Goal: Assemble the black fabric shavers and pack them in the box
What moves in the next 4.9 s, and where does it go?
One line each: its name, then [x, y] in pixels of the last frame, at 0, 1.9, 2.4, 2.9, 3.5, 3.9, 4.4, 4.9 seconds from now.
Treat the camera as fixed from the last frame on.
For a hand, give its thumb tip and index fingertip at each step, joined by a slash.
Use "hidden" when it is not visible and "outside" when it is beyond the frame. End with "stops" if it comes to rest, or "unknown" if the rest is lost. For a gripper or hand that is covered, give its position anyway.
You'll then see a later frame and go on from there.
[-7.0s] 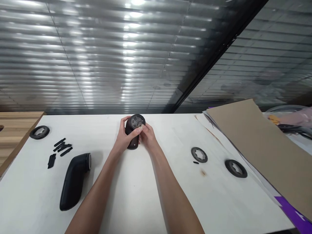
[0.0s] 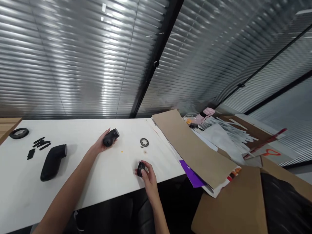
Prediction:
black fabric shaver body: [111, 137] [112, 137] [111, 138] [114, 140] [120, 141] [118, 141] stops
black ring-shaped shaver cap: [140, 169] [119, 131] [119, 132] [122, 133] [128, 136] [126, 137] [126, 135] [125, 134]
right hand: [141, 168]/[140, 162] [119, 128]/[114, 125] [119, 129]/[115, 128] [125, 123]/[118, 126] [126, 130]/[121, 132] [125, 130]/[120, 132] [126, 125]/[121, 127] [121, 129]/[118, 127]

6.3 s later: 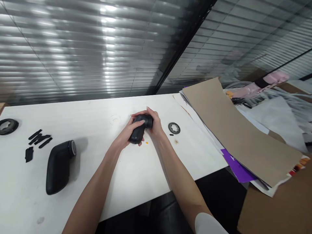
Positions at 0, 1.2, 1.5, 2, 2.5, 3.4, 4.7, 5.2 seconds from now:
black fabric shaver body: [139, 129] [131, 128] [133, 126] [131, 125] [133, 126] [136, 130] [134, 130] [133, 130]
black ring-shaped shaver cap: [150, 122] [144, 121] [144, 120] [145, 117] [146, 120] [150, 124] stops
left hand: [147, 120]/[141, 117] [135, 118]/[137, 123] [139, 118]/[136, 117] [137, 116]/[136, 116] [139, 117]/[135, 114] [142, 122]/[136, 118] [141, 119]/[140, 122] [139, 117]/[141, 118]
right hand: [145, 108]/[136, 116] [143, 111]/[133, 115] [143, 107]/[135, 112] [139, 113]/[135, 108] [145, 109]/[137, 107] [146, 113]/[137, 116] [143, 116]/[138, 104] [146, 115]/[143, 100]

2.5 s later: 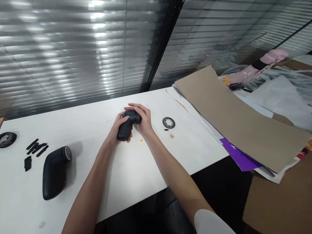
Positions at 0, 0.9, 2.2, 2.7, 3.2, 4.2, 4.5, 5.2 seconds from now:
black fabric shaver body: [126, 125] [130, 129] [128, 130] [127, 129] [128, 130] [129, 131] [128, 131] [123, 132]
left hand: [129, 116]/[128, 113] [134, 120]/[129, 117] [133, 117]/[134, 120] [130, 116]/[134, 116] [134, 117]/[133, 115] [135, 118]/[133, 115] [135, 119]/[133, 115] [128, 117]/[129, 128]
right hand: [135, 108]/[129, 106] [137, 111]/[129, 115] [135, 114]/[129, 103] [137, 113]/[134, 99] [134, 112]/[125, 110] [134, 105]/[124, 113] [133, 106]/[125, 117] [132, 114]/[122, 120]

